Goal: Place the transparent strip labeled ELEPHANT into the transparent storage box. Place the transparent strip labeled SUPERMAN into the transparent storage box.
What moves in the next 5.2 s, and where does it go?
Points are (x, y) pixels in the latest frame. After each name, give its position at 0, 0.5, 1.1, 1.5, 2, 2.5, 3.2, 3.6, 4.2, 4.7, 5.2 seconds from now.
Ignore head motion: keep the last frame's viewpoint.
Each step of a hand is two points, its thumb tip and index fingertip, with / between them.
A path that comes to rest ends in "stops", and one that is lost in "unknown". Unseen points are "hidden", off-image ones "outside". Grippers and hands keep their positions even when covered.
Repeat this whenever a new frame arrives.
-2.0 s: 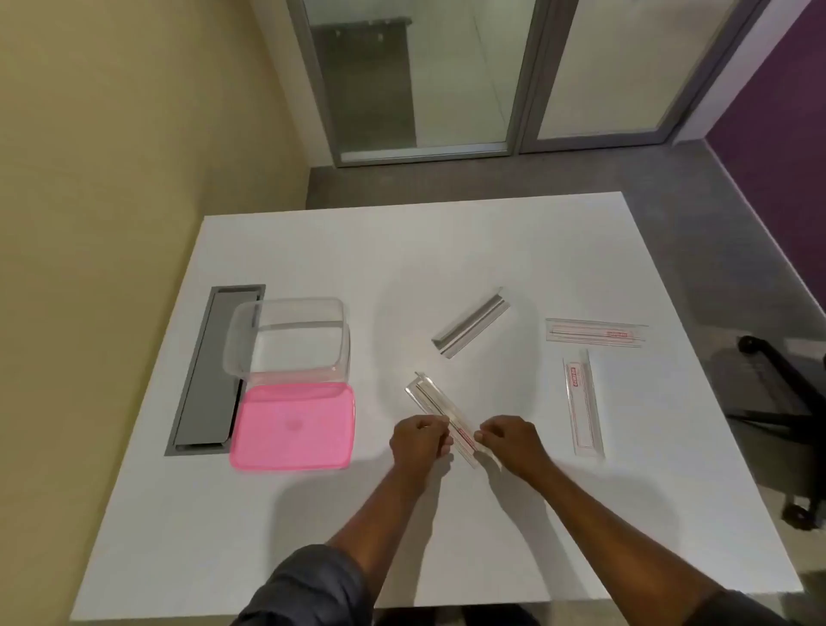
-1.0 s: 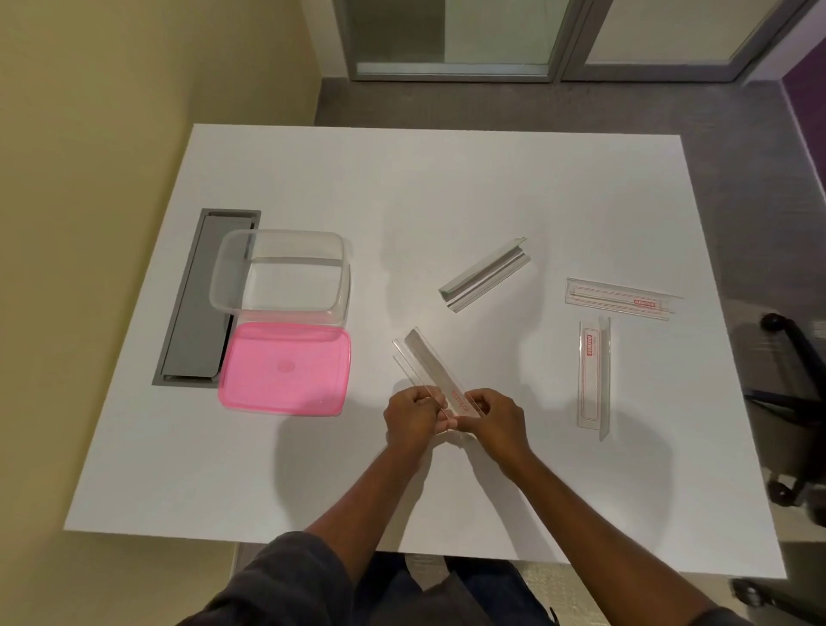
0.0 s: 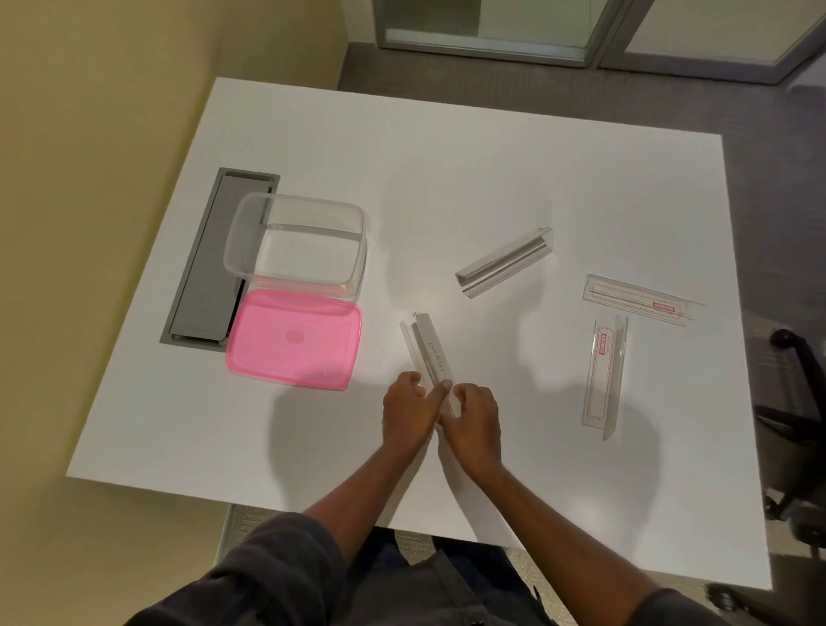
transparent strip labeled ELEPHANT: (431, 364) (433, 354) (444, 371) (447, 369) (439, 360) (365, 274) (306, 233) (312, 244) stops
left hand: (446, 379)/(421, 375) (430, 393)/(419, 365) (406, 386)/(424, 355) (402, 399)/(418, 358) (379, 371)/(410, 343) (299, 277)/(326, 246) (255, 228)/(277, 206) (271, 236)/(285, 225) (285, 228)/(287, 214) (355, 261)/(364, 260) (532, 367)/(537, 368)
right hand: (434, 407)/(452, 391) (435, 414)/(446, 385) (481, 388)/(480, 341) (486, 380)/(477, 365) (484, 379)/(471, 347) (408, 289)/(392, 255) (342, 241)/(334, 230) (347, 244)/(338, 240) (336, 243)/(330, 235) (386, 268)/(395, 252) (593, 361)/(593, 360)

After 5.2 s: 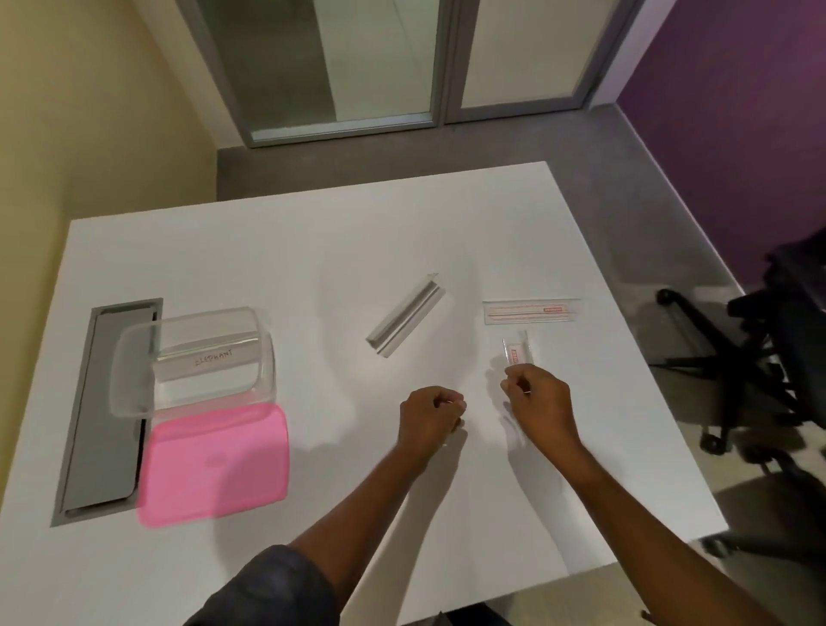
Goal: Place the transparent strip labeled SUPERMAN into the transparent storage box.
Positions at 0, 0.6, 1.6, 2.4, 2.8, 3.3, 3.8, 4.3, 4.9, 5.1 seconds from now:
transparent strip labeled SUPERMAN: (520, 361) (532, 383) (519, 386) (498, 383) (505, 385) (495, 380) (484, 387) (468, 387) (458, 394) (440, 396)
left hand: (457, 408)/(462, 407) (548, 393)/(546, 409) (508, 399)/(509, 399) (487, 406)/(492, 415) (498, 404)/(493, 397) (490, 424)/(480, 395) (437, 413)/(452, 383) (419, 409)/(428, 378) (397, 417)/(414, 383) (378, 420)/(396, 383)
right hand: (507, 383)/(507, 381) (559, 409)/(551, 400) (532, 406)/(540, 409) (502, 408)/(517, 415) (532, 428)/(519, 419) (500, 428)/(492, 413) (529, 407)/(528, 382) (518, 406)/(503, 374) (506, 403)/(495, 384) (489, 403)/(476, 375)

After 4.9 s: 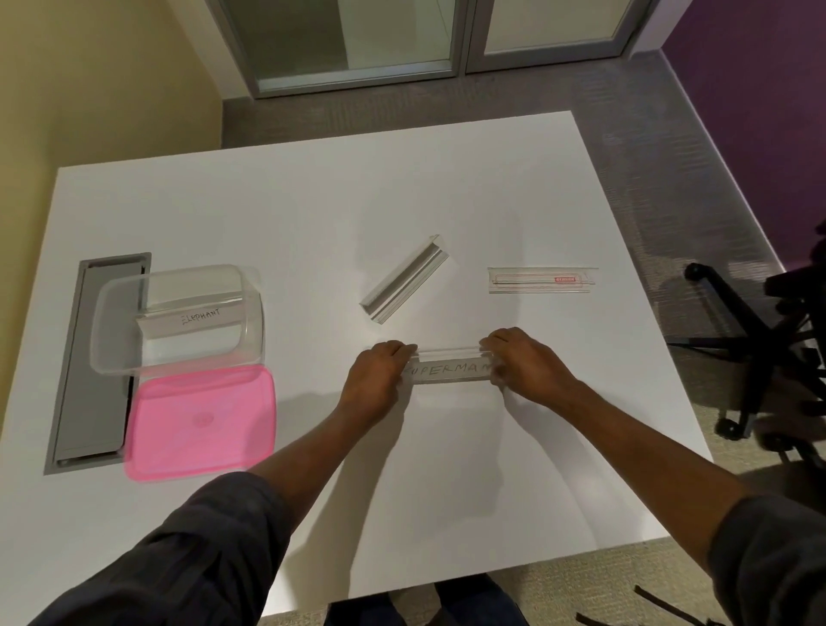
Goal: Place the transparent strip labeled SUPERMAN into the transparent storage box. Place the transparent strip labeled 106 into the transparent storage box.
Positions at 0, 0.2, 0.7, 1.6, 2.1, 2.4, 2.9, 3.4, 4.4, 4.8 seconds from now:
transparent strip labeled SUPERMAN: (450, 365) (431, 366) (313, 345) (175, 307) (196, 312) (197, 313) (187, 312) stops
left hand: (385, 386)/(405, 352) (363, 389)/(384, 351) (232, 371)/(258, 330) (98, 325)/(116, 306) (126, 326)/(146, 307) (135, 330)/(148, 303) (143, 316)/(144, 289) (220, 319)/(229, 307) (486, 265)/(482, 279) (498, 267)/(496, 274)
right hand: (502, 377)/(492, 357) (483, 376)/(471, 346) (372, 351)/(354, 317) (219, 297)/(213, 287) (243, 306)/(232, 304) (245, 305)/(232, 302) (218, 304)/(210, 298) (294, 307)/(300, 295) (609, 259)/(608, 274) (590, 263)/(590, 272)

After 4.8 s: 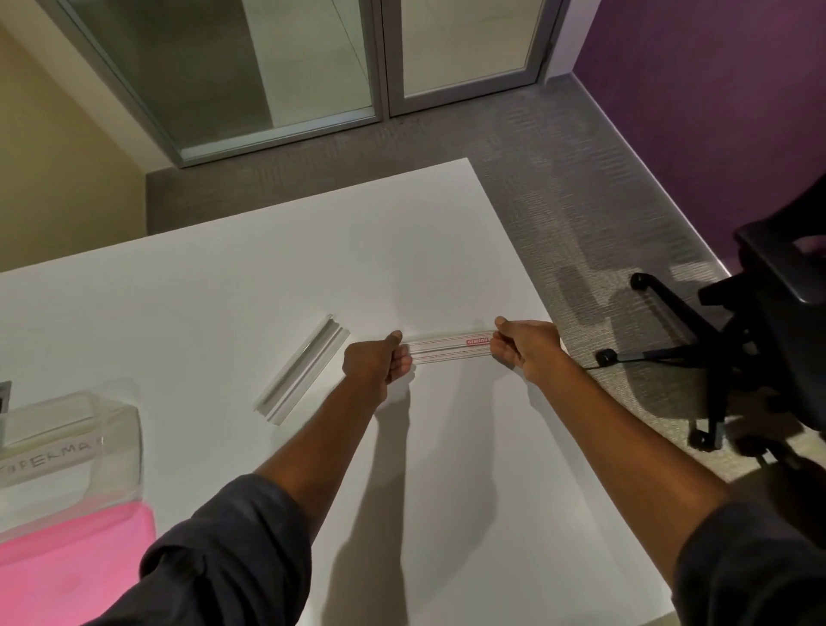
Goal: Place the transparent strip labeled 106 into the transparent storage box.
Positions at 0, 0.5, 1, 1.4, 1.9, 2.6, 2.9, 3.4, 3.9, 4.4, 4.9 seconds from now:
transparent strip labeled 106: (452, 346) (451, 355) (457, 376) (455, 378) (458, 374) (438, 376) (429, 384) (413, 406) (415, 421) (326, 448) (91, 479)
left hand: (401, 340)/(399, 349) (403, 362)/(402, 373) (403, 398)/(400, 415) (389, 410)/(390, 398) (418, 417)/(417, 374) (431, 435)/(441, 418) (414, 430)/(412, 402) (370, 431)/(378, 387) (363, 433)/(379, 404) (258, 464)/(280, 440) outside/(39, 467)
right hand: (494, 324)/(498, 333) (499, 347)/(505, 341) (508, 381)/(512, 369) (506, 385)/(518, 370) (451, 393)/(480, 380) (433, 401)/(454, 369) (445, 412)/(442, 380) (450, 424)/(429, 394) (453, 449)/(438, 417) (362, 462)/(342, 427) (133, 485)/(103, 448)

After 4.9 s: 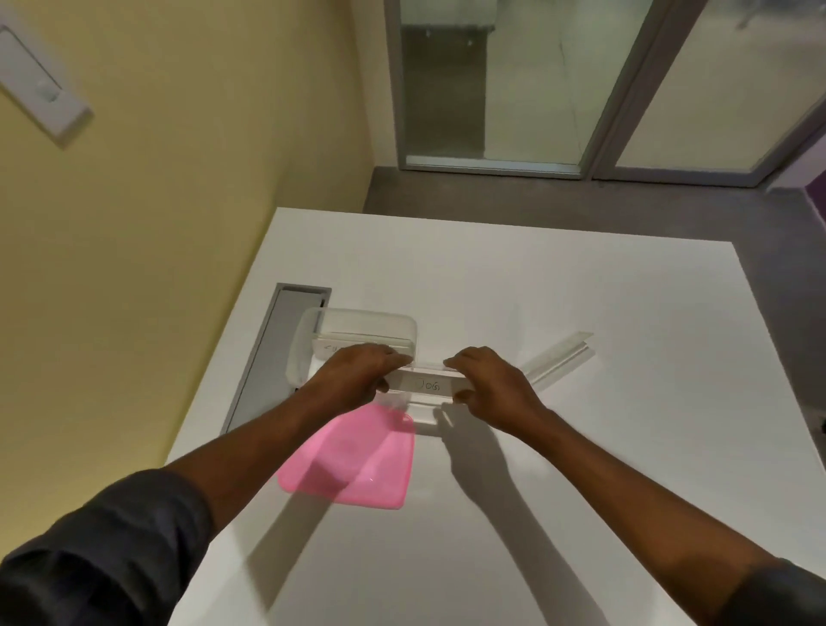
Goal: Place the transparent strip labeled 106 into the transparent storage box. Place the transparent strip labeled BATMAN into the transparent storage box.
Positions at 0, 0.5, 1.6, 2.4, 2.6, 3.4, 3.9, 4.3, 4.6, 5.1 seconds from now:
transparent strip labeled 106: (425, 381) (352, 361) (353, 383) stops
transparent strip labeled BATMAN: (555, 363) (555, 363) (555, 363) (555, 363) (548, 364) (537, 362) (517, 378) (518, 388) (517, 389) (509, 386)
left hand: (368, 378)/(406, 357) (299, 357)/(326, 344) (329, 372)/(338, 354) (491, 374)/(494, 368) (522, 382)/(521, 371) (531, 395)/(535, 390) (490, 384)/(486, 340) (484, 377)/(492, 373) (486, 379)/(490, 376) (455, 381)/(481, 364)
right hand: (464, 398)/(450, 363) (381, 375)/(373, 345) (382, 382)/(375, 366) (528, 375)/(542, 377) (538, 371)/(560, 379) (544, 384)/(554, 378) (555, 400)/(544, 386) (556, 413)/(550, 394) (560, 406)/(556, 401) (557, 404)/(542, 374)

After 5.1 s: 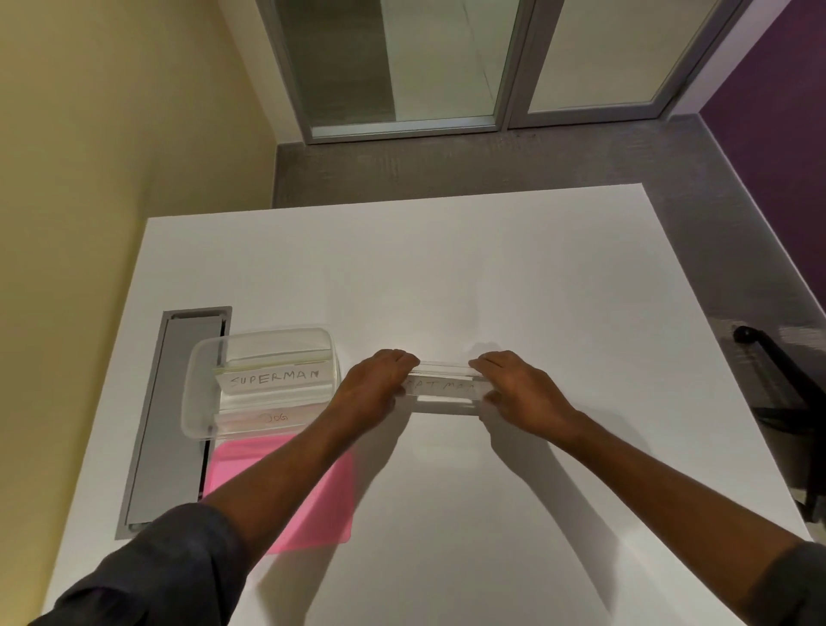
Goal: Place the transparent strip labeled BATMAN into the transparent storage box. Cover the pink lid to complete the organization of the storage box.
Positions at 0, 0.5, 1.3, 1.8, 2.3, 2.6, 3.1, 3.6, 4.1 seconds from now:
transparent strip labeled BATMAN: (443, 382) (309, 377) (259, 404) (265, 412) stops
pink plastic lid: (281, 493) (281, 493) (281, 493) (281, 493) (281, 493) (281, 493) (273, 493) (278, 504) (265, 477)
left hand: (382, 392)/(407, 367) (239, 397)/(262, 361) (213, 413)/(228, 389) (222, 417)/(235, 396) (216, 394)/(220, 379) (161, 457)/(172, 453) (186, 498)/(202, 490) (194, 508)/(204, 494) (164, 491)/(173, 490)
right hand: (493, 394)/(474, 365) (364, 380)/(343, 346) (310, 406)/(306, 387) (316, 408)/(309, 393) (291, 393)/(287, 370) (334, 414)/(338, 399) (340, 474)/(341, 461) (355, 477)/(343, 446) (347, 460)/(346, 444)

